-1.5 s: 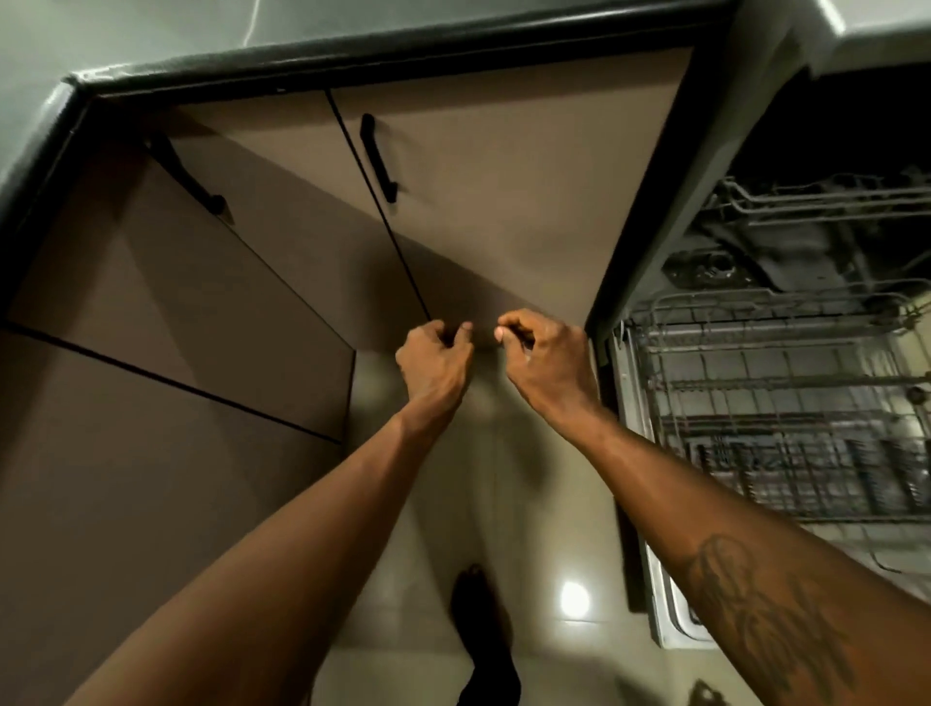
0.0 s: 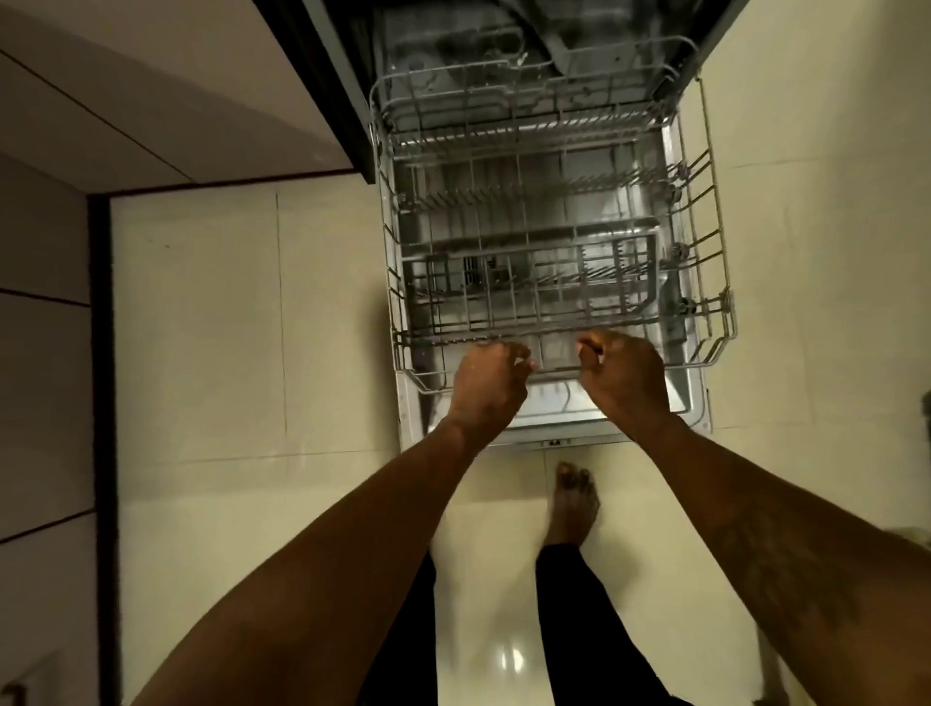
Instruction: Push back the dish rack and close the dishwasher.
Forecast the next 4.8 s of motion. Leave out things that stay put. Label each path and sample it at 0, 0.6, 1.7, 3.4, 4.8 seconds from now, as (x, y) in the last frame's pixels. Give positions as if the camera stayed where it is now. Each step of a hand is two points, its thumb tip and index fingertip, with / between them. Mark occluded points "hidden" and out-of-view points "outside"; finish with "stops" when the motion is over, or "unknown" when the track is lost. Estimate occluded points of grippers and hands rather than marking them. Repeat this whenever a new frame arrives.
lower wire dish rack: (545, 233) (562, 207) (537, 65) (525, 28) (525, 28)
left hand: (534, 355)/(533, 366) (548, 345)/(544, 350) (545, 191)/(520, 128) (507, 175)/(489, 113) (477, 445)/(494, 438)
right hand: (586, 348)/(578, 339) (588, 351)/(583, 344) (529, 204)/(558, 135) (555, 182)/(555, 108) (566, 458)/(551, 450)

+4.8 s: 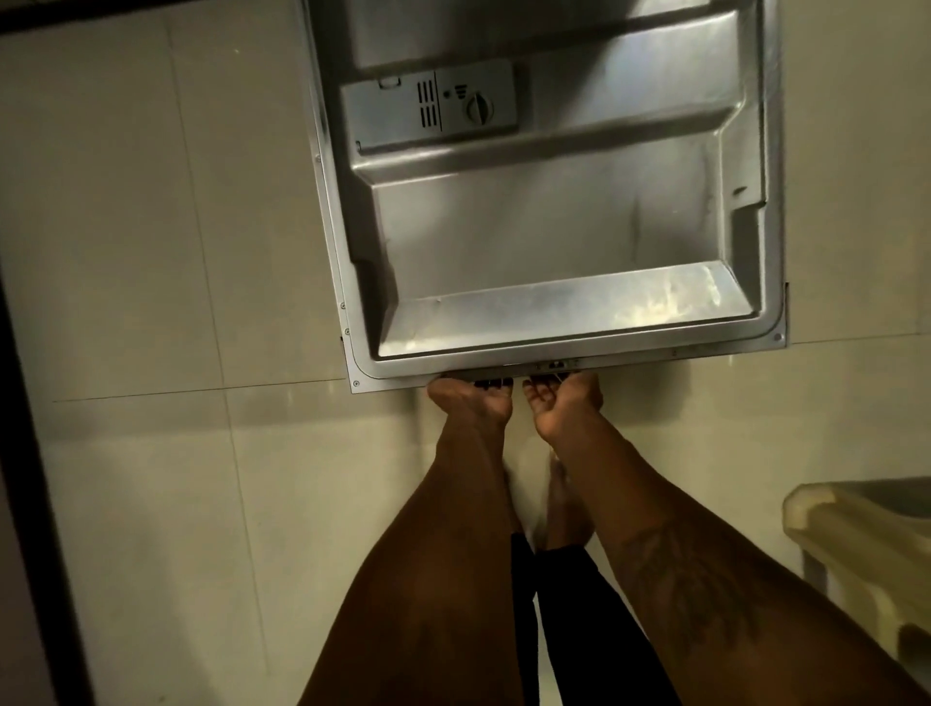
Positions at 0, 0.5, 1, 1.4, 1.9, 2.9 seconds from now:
stainless steel dishwasher door: (553, 167) (575, 119) hidden hidden hidden hidden
left hand: (449, 368)/(475, 359) (425, 394)/(473, 385) (329, 355)/(440, 309) (67, 135)/(389, 60) unknown
right hand: (573, 384)/(552, 374) (601, 389)/(575, 387) (692, 310)/(636, 270) outside unknown

